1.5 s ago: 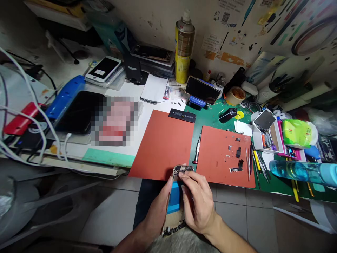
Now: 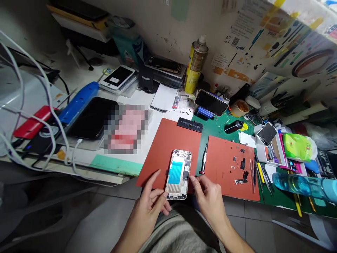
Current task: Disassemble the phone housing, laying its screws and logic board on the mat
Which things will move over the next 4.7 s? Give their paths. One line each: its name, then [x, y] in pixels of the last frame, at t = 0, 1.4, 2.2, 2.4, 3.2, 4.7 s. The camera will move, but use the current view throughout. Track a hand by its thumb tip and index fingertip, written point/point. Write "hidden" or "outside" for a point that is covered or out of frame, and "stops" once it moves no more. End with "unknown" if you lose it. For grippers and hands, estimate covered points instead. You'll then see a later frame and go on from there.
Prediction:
silver precision screwdriver with red cap: [204, 157] [208, 151] [190, 150] [188, 149] [189, 148] [184, 148]
left hand: [168, 189]/[158, 172] [165, 197]/[177, 190] [174, 195]/[178, 187] [175, 196]/[177, 187] stops
right hand: [193, 175]/[194, 188] [207, 148]/[212, 149] [182, 152]/[186, 144] [181, 151]/[183, 144] [182, 148]/[184, 143] [179, 149]/[179, 149]

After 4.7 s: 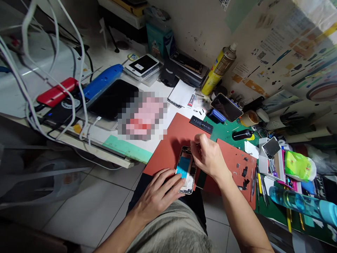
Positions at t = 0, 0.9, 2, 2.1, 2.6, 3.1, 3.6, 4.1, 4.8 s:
silver precision screwdriver with red cap: [197, 145] hidden [213, 151] [217, 154] [248, 171] [256, 193] [263, 195] [230, 173] [199, 152]
left hand: [181, 189]/[186, 180] [181, 186]/[188, 181] [177, 173]/[182, 165] [183, 163]/[187, 158] [218, 152]/[216, 156] [232, 148]/[230, 151] [232, 146]/[232, 149] [179, 162]/[185, 163] [177, 169]/[184, 163]
right hand: [193, 145]/[193, 144] [190, 145]/[189, 143] [214, 147]/[219, 149] [220, 149]/[224, 152] [252, 168]/[253, 172] [259, 189]/[262, 193] [265, 190]/[269, 195] [229, 173]/[235, 172] [195, 150]/[196, 148]

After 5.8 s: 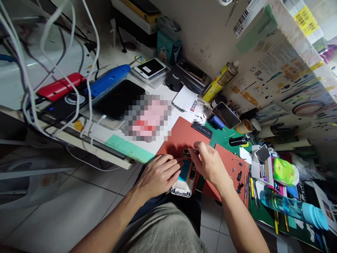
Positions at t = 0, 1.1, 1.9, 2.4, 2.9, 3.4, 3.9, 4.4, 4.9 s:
silver precision screwdriver with red cap: [194, 151] [196, 155] [211, 158] [222, 169] [253, 198] [256, 197] [257, 197] [260, 198] [224, 173]
left hand: [177, 169]/[182, 167] [177, 169]/[181, 167] [179, 165]/[185, 162] [201, 166]/[201, 168] [227, 154]/[225, 156] [227, 153]/[223, 155] [224, 153]/[224, 154] [227, 155]/[226, 155] [178, 195]/[187, 177]
right hand: [193, 151]/[192, 152] [193, 152]/[192, 150] [213, 155]/[218, 157] [227, 167]/[229, 170] [255, 195]/[257, 200] [259, 195]/[261, 200] [261, 195]/[263, 201] [262, 196]/[266, 200] [222, 174]/[227, 174]

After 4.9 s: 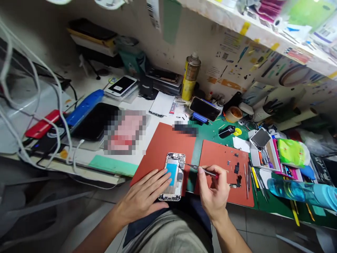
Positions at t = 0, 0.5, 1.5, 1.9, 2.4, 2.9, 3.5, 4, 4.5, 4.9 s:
silver precision screwdriver with red cap: [203, 170] [184, 157] [171, 152] [169, 153] [169, 153] [166, 153] [166, 153] [168, 154] [170, 154] [182, 152]
right hand: [202, 172]/[206, 170] [183, 159]/[182, 155] [169, 149]/[169, 152] [167, 152]/[167, 156] [167, 151]/[167, 152] [167, 152]/[165, 156] [167, 152]/[166, 156] [167, 152]/[166, 154] [168, 152]/[168, 153] [180, 150]/[184, 151]

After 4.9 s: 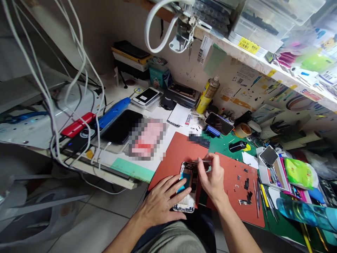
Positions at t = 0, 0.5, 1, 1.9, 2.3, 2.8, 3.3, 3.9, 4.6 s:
opened phone housing with blue adhesive: [186, 187] [186, 187] [186, 187] [186, 187] [186, 187] [186, 185] [188, 187] [187, 203] [192, 213]
silver precision screwdriver with red cap: [202, 162] [214, 170] [238, 189] [254, 216] [242, 204] [213, 167] [217, 176] stops
left hand: [186, 216]/[191, 190] [182, 178]/[184, 174] [205, 173]/[205, 176] [228, 158]/[227, 160] [220, 153]/[217, 154] [182, 199]/[166, 201] unknown
right hand: [200, 160]/[203, 161] [213, 165]/[219, 169] [233, 183]/[236, 189] [249, 211]/[249, 216] [237, 206]/[235, 213] [209, 178]/[205, 179] [201, 196]/[198, 206] [205, 215]/[199, 226] [219, 193]/[211, 191]

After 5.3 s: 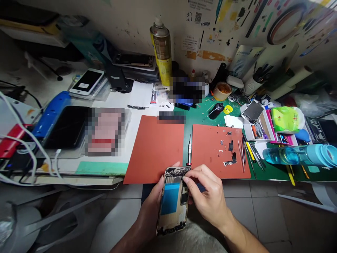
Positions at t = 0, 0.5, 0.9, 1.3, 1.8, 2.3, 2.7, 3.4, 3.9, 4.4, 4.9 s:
right hand: [188, 177]/[183, 180] [185, 175]/[178, 174] [185, 174]/[178, 174] [185, 173]/[180, 177] [185, 173]/[178, 173] [182, 181]/[174, 176] [182, 183]/[174, 176] [184, 194]/[173, 186] [196, 190]/[196, 200] [188, 202]/[186, 214] [187, 199]/[187, 213]

